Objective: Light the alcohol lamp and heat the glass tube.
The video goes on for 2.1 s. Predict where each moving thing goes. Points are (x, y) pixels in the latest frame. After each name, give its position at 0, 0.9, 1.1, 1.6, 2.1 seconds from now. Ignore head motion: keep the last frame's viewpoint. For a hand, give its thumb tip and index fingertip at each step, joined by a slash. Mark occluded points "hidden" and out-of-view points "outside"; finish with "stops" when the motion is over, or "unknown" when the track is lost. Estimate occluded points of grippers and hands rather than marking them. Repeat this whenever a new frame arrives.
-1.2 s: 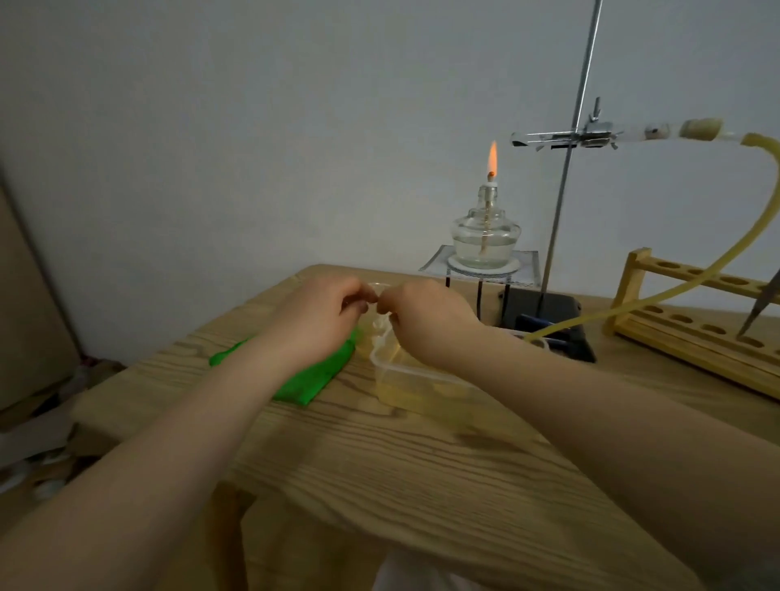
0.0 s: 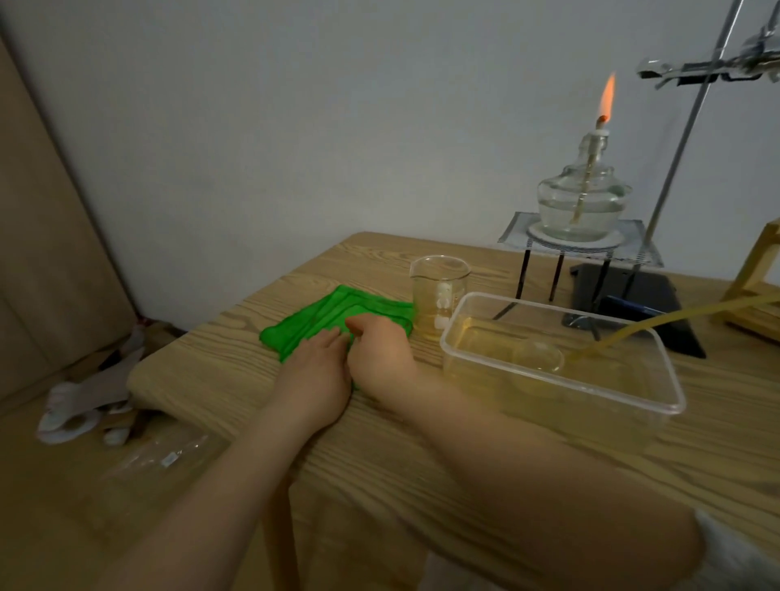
left hand: (351, 358)/(348, 342) (355, 366)/(350, 325) (355, 366)/(351, 326) (349, 362)/(350, 335) (370, 312)/(383, 318)
right hand: (357, 336)/(348, 323) (353, 361)/(355, 330) (353, 362)/(355, 332) (368, 364)/(358, 347) (401, 318)/(372, 308)

